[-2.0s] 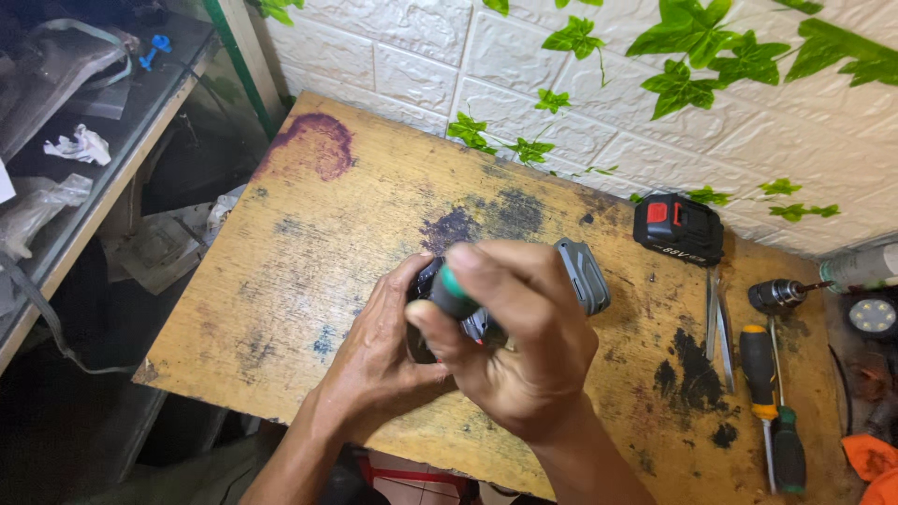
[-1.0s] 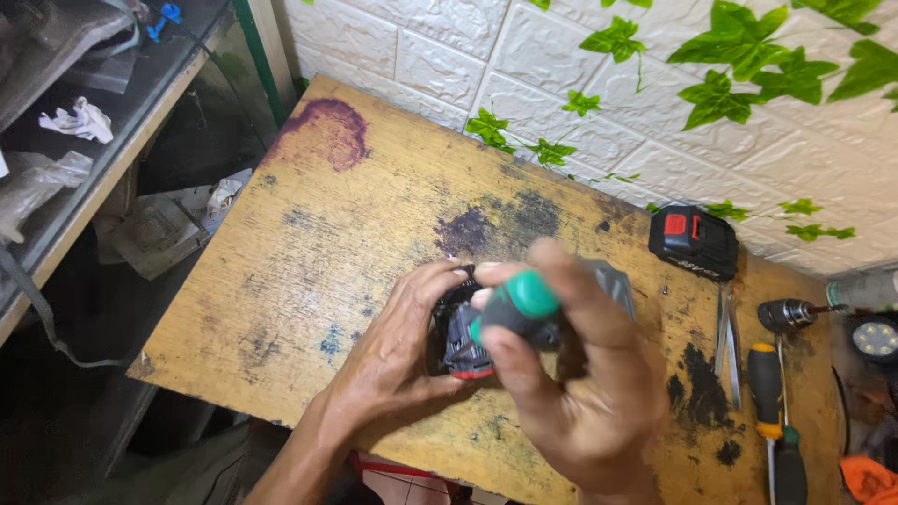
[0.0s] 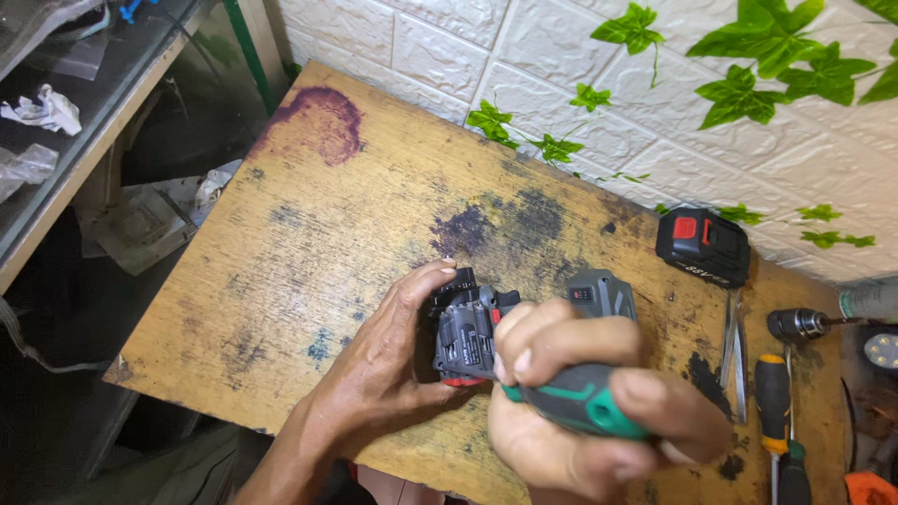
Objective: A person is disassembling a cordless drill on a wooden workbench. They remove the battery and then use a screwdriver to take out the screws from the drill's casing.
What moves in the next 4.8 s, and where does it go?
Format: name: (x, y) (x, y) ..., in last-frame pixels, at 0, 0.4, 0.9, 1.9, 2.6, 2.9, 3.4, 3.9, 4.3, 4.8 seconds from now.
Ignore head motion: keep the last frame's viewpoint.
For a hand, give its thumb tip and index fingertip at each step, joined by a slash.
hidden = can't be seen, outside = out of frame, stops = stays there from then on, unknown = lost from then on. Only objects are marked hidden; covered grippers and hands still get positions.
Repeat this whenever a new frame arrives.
green and black screwdriver: (561, 398) (449, 375) (434, 351) (473, 391) (465, 424) (485, 411) (528, 428) (535, 460) (522, 434) (519, 372)
gray cordless drill: (498, 325) (481, 308) (471, 313) (463, 411) outside outside outside outside stops
left hand: (480, 388)/(452, 277) (465, 380)/(443, 268) (469, 374)/(454, 279) (462, 403)/(459, 300) (453, 364)/(451, 361) (463, 359)/(429, 371) (465, 370)/(471, 351) (467, 368)/(450, 372) (461, 374)/(468, 356) (448, 356)/(443, 367)
right hand: (642, 468)/(635, 401) (460, 449)/(467, 349) (453, 361)/(458, 326) (551, 363)/(494, 322) (443, 372)/(463, 315) (446, 429)/(473, 321) (571, 407)/(507, 381) (535, 459)/(487, 380) (483, 403)/(482, 346) (453, 375)/(510, 316)

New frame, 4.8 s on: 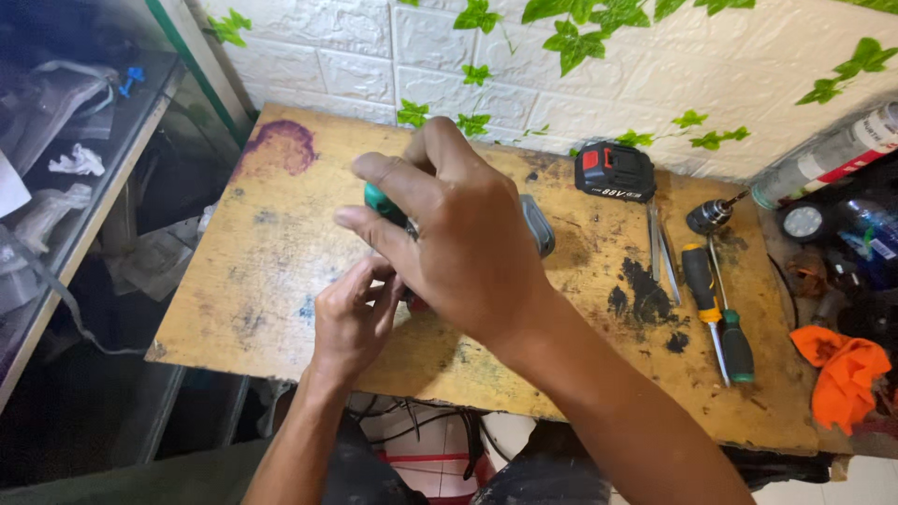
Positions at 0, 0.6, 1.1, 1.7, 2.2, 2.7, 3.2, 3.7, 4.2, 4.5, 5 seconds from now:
green and black screwdriver: (386, 206) (382, 219) (371, 212) (357, 203) (381, 202) (382, 220) (430, 201) (449, 206) (714, 300) (712, 320) (697, 316)
left hand: (396, 276)/(392, 282) (400, 285)/(403, 266) (395, 275)/(383, 289) (403, 271)/(387, 269) (413, 274)/(388, 269) (397, 262)/(387, 276) (404, 301)/(405, 280) (402, 301)/(401, 292) (576, 240)/(576, 240) (607, 217)/(606, 213) (528, 199)/(538, 186)
right hand: (349, 218)/(362, 165) (386, 233)/(376, 162) (348, 218)/(338, 164) (346, 221)/(328, 176) (365, 211)/(344, 154) (394, 256)/(391, 246) (423, 242)/(404, 237) (437, 247)/(423, 239) (660, 307)/(663, 290) (666, 324)/(656, 316) (641, 322)/(660, 307)

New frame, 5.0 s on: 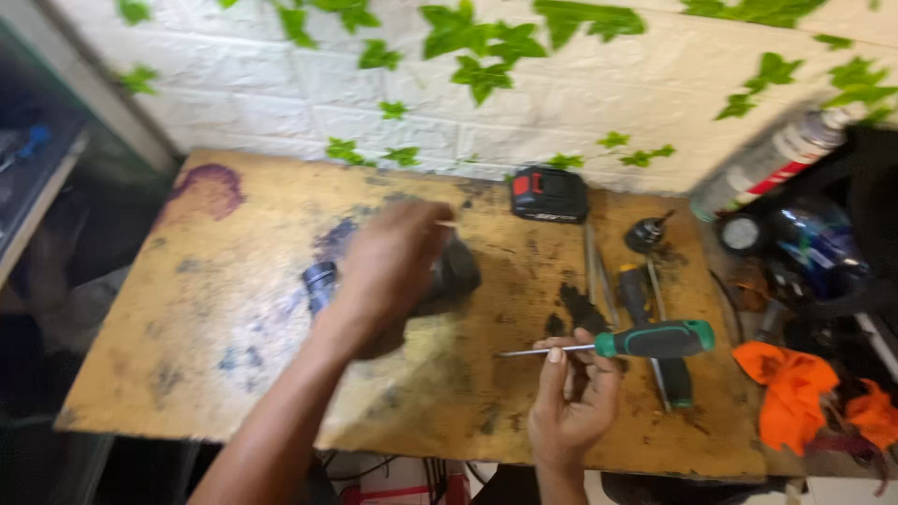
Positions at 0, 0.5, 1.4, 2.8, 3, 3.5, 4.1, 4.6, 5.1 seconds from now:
green and black screwdriver: (615, 344) (432, 261) (338, 223) (299, 219) (305, 215) (285, 210) (294, 220) stops
gray cordless drill: (414, 288) (365, 298) (358, 303) (380, 299) stops
left hand: (439, 234)/(450, 219) (363, 363)/(301, 263) (348, 286)/(353, 278) (339, 267)/(343, 264) (340, 268)/(346, 258) (336, 269)/(339, 256) (343, 267)/(347, 255) (342, 267)/(345, 256) (340, 269)/(347, 246)
right hand: (560, 354)/(580, 336) (389, 283)/(417, 248) (296, 250)/(352, 239) (230, 159)/(341, 184) (271, 181)/(324, 184) (287, 208)/(262, 172) (311, 200)/(264, 195) (312, 209)/(293, 216) (317, 193)/(270, 207)

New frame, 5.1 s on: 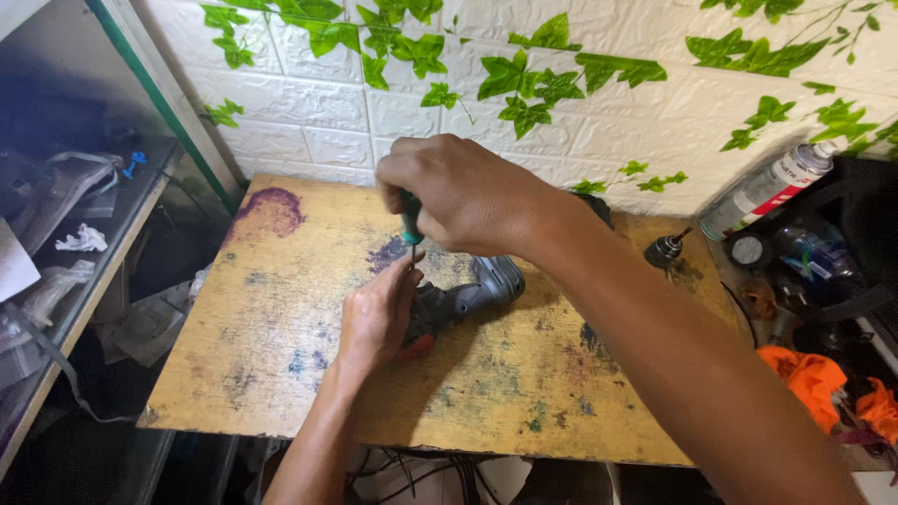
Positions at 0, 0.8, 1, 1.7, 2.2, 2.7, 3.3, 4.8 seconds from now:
green and black screwdriver: (411, 229) (425, 219) (414, 224) (403, 227) (400, 220) (407, 212) (430, 201) (691, 372)
gray cordless drill: (449, 304) (431, 313) (429, 310) (430, 305) (428, 306) (427, 308) (432, 304) (484, 287)
left hand: (416, 274)/(422, 254) (419, 277)/(414, 273) (414, 279)/(417, 275) (417, 284)/(416, 267) (408, 279)/(403, 284) (407, 279)/(407, 278) (411, 287)/(412, 286) (492, 263)/(502, 236)
right hand: (430, 202)/(394, 213) (406, 250)/(418, 251) (401, 252)/(405, 250) (401, 262)/(408, 257) (399, 256)/(408, 246) (398, 252)/(403, 242) (414, 245)/(412, 235) (638, 364)/(640, 344)

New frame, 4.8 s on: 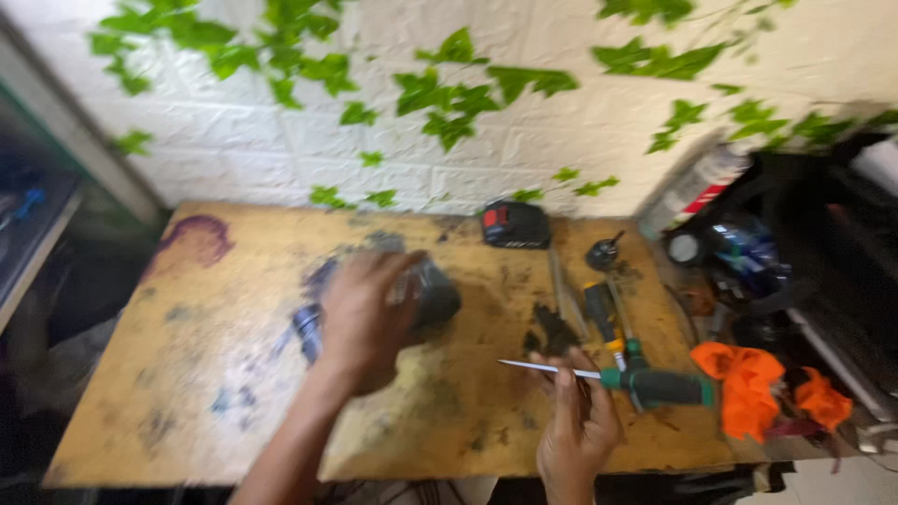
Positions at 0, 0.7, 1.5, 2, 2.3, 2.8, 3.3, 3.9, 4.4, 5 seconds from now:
green and black screwdriver: (617, 380) (371, 287) (317, 300) (309, 298) (301, 298) (350, 296) (338, 284) (336, 298) (334, 305) (323, 274)
gray cordless drill: (407, 309) (347, 336) (355, 332) (348, 342) (356, 335) (360, 333) (341, 329) (350, 344) stops
left hand: (414, 283)/(421, 256) (341, 371)/(338, 333) (365, 345)/(363, 338) (374, 370)/(353, 328) (378, 359)/(352, 327) (365, 342)/(367, 336) (361, 338)/(355, 338) (352, 316)/(336, 295) (345, 308)/(330, 303) (349, 291)/(309, 293)
right hand: (566, 375)/(570, 354) (348, 331)/(345, 307) (325, 258)/(295, 250) (321, 252)/(281, 284) (313, 235)/(276, 276) (372, 193)/(293, 241) (271, 283)/(338, 264) (312, 339)/(283, 312) (343, 302)/(321, 302) (280, 318)/(321, 257)

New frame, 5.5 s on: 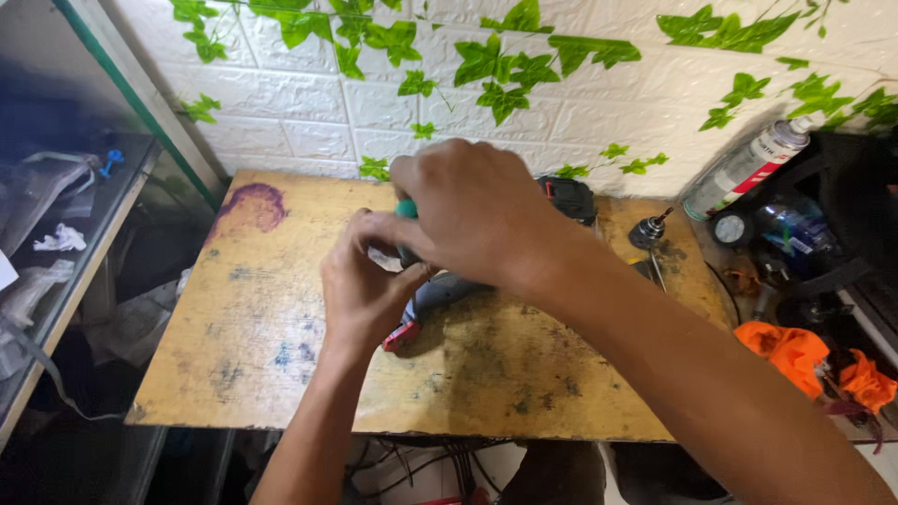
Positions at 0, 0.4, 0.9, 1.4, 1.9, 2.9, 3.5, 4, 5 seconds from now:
green and black screwdriver: (407, 238) (408, 233) (404, 230) (402, 229) (453, 230) (690, 328) (487, 237) (451, 239) (465, 221)
gray cordless drill: (435, 292) (435, 292) (424, 298) (431, 284) (417, 288) (423, 295) (431, 296) (431, 292) (441, 287)
left hand: (432, 260)/(401, 249) (426, 263)/(391, 265) (420, 296)/(415, 297) (408, 304)/(404, 292) (416, 328)/(408, 309) (550, 268)/(562, 253) (425, 329)/(424, 280) (446, 315)/(444, 294) (453, 283)/(456, 275)
right hand: (359, 225)/(422, 207) (371, 260)/(388, 216) (387, 265)/(386, 189) (402, 274)/(401, 267) (425, 275)/(421, 257) (632, 321)/(641, 307) (464, 266)/(460, 246) (436, 274)/(445, 269) (488, 125)/(450, 207)

